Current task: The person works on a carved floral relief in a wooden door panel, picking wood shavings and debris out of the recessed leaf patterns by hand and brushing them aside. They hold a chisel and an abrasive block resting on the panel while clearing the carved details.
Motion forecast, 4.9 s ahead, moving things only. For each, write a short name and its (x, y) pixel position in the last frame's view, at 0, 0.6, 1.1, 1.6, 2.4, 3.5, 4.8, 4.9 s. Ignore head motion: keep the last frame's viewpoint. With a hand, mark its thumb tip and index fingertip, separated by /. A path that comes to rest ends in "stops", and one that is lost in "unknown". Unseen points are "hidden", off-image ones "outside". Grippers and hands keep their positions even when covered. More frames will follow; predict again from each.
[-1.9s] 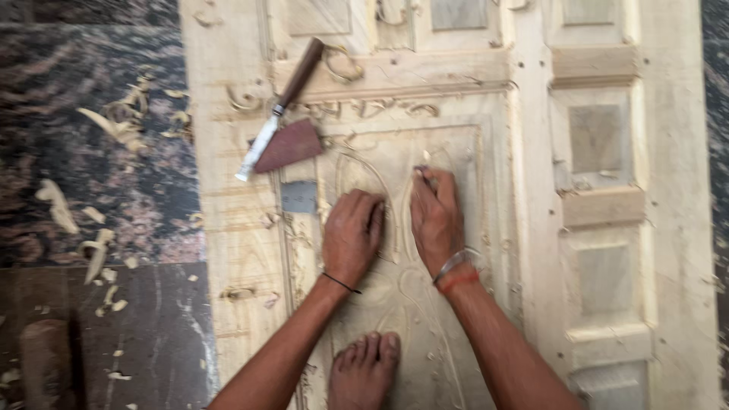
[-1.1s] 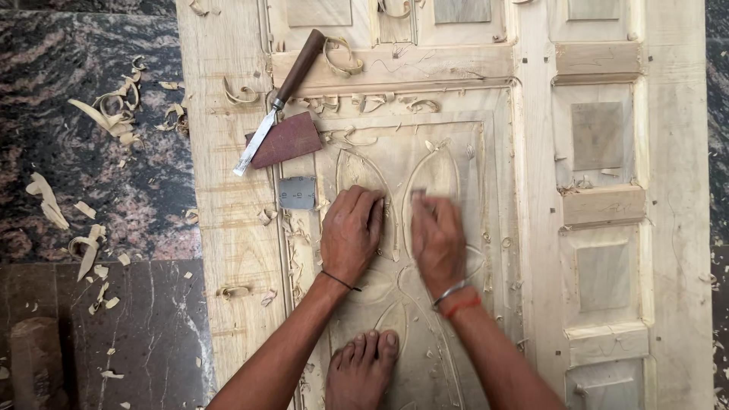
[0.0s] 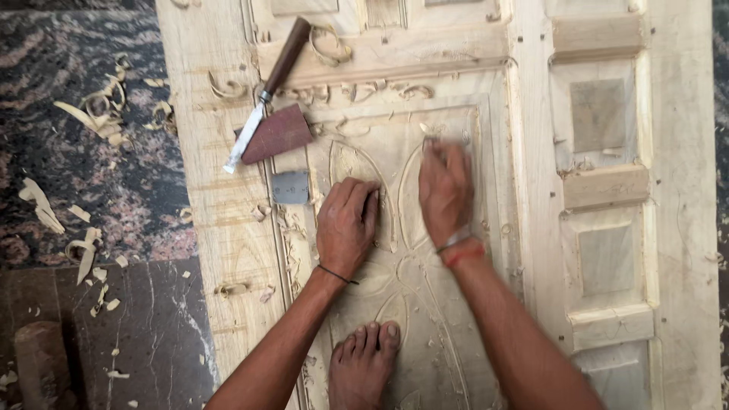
small folded piece of maroon sandpaper: (431, 141) (429, 154) (416, 213) (422, 181) (417, 221) (426, 205) (428, 189) (429, 190)
right hand: (426, 175)/(424, 163) (424, 184)/(422, 174) (415, 214)/(412, 198) (422, 205)/(413, 182) (420, 238)/(415, 216) (437, 223)/(421, 209) (437, 231)/(424, 204) (439, 229)/(427, 197)

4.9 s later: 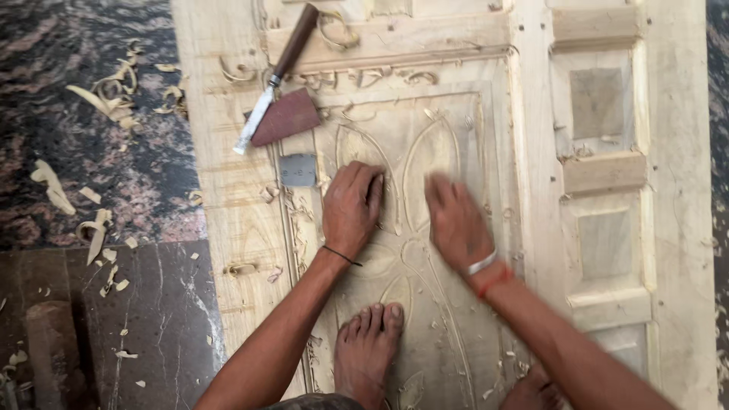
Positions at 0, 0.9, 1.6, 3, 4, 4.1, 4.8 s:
right hand: (441, 216)/(430, 184) (438, 204)/(429, 184) (437, 206)/(435, 190) (439, 203)/(435, 182) (443, 173)/(441, 158) (437, 185)/(437, 166) (443, 190)/(437, 166)

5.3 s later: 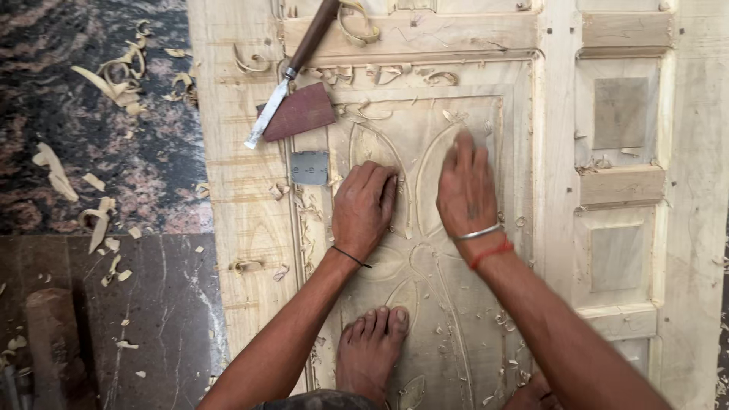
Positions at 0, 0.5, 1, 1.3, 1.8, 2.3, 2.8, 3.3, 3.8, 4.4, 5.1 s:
small folded piece of maroon sandpaper: hidden hidden (430, 210) (422, 241) (427, 191) (425, 218) (420, 229) (427, 224) (445, 177) (444, 175) (437, 191)
left hand: (395, 180)/(393, 172) (393, 178)/(391, 171) (390, 178)/(388, 169) (421, 260)/(424, 232) (423, 204)/(424, 194) (405, 235)/(415, 214) (406, 247)/(411, 229) (418, 225)/(428, 207) (424, 206)/(433, 188) (429, 189)/(440, 174) (423, 205)/(429, 192)
right hand: (455, 178)/(457, 159) (446, 188)/(448, 170) (438, 225)/(430, 217) (426, 234)/(419, 223) (525, 187)/(519, 182) (539, 190)/(535, 188) (539, 196)/(535, 194) (544, 196)/(537, 194) (542, 194)/(533, 194) stops

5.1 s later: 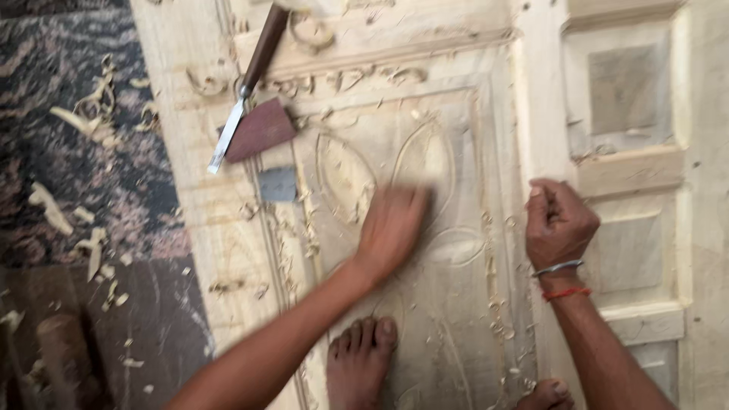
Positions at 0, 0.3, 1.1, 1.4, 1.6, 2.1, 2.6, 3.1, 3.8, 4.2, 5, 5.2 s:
small folded piece of maroon sandpaper: (431, 190) (422, 219) (422, 235) (419, 219) (400, 242) (391, 227) (425, 218) (430, 202) (407, 167) (378, 144) (390, 152) (355, 133)
left hand: (416, 206)/(423, 191) (412, 215)/(425, 196) (404, 255)/(418, 225) (405, 245)/(413, 221) (401, 257)/(398, 243) (393, 235)/(386, 222) (413, 249)/(408, 227) (334, 228)/(329, 219) (273, 144)/(252, 129) (271, 143)/(251, 127) (256, 138)/(248, 125) (257, 140)/(250, 126)
right hand: (539, 186)/(533, 183) (539, 187)/(533, 182) (542, 183)/(537, 180) (542, 182)/(537, 177) (543, 183)/(539, 178) (527, 179)/(513, 193) (428, 220)/(426, 212) (431, 210)/(435, 198) (406, 174)/(418, 188) (389, 157)/(401, 166) (378, 144)/(387, 147) (373, 143)/(381, 147)

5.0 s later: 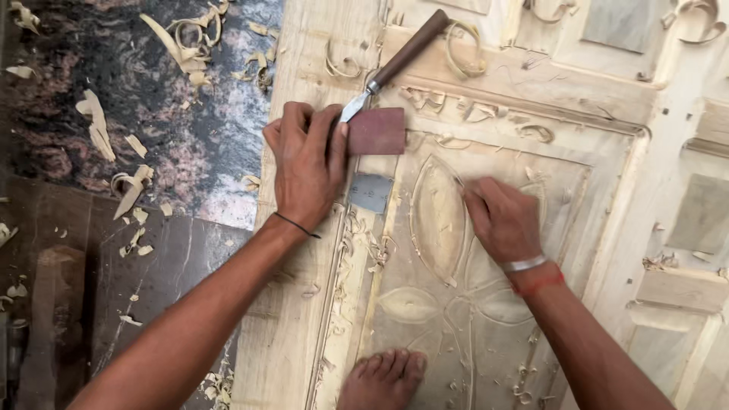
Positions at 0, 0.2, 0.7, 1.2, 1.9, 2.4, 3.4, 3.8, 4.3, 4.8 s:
small folded piece of maroon sandpaper: (465, 187) (437, 156) (469, 200) (463, 195) (465, 201) (457, 249) (459, 222) (452, 175) (459, 189) (431, 156)
right hand: (456, 175)/(464, 181) (452, 172)/(459, 179) (463, 189)/(470, 200) (463, 224)/(465, 233) (463, 227)/(464, 238) (458, 243)/(459, 244) (457, 225)/(458, 218) (459, 203)/(459, 201) (457, 189)/(458, 187) (445, 175)/(442, 171)

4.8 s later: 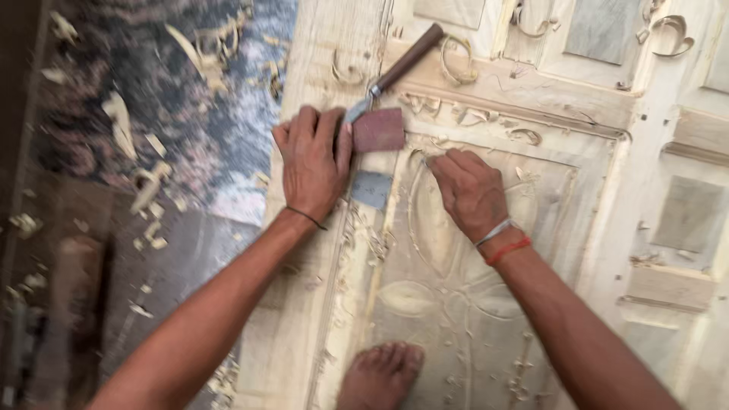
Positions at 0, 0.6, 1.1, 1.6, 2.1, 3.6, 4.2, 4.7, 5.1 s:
small folded piece of maroon sandpaper: (429, 161) (441, 167) (461, 214) (456, 241) (454, 253) (451, 270) (447, 268) (430, 258) (423, 251)
right hand: (442, 178)/(440, 174) (447, 178)/(450, 177) (458, 220)/(460, 225) (453, 252)/(454, 251) (454, 250)/(454, 245) (448, 265)/(451, 264) (440, 275)/(444, 266) (432, 259)/(437, 259) (429, 262)/(436, 264)

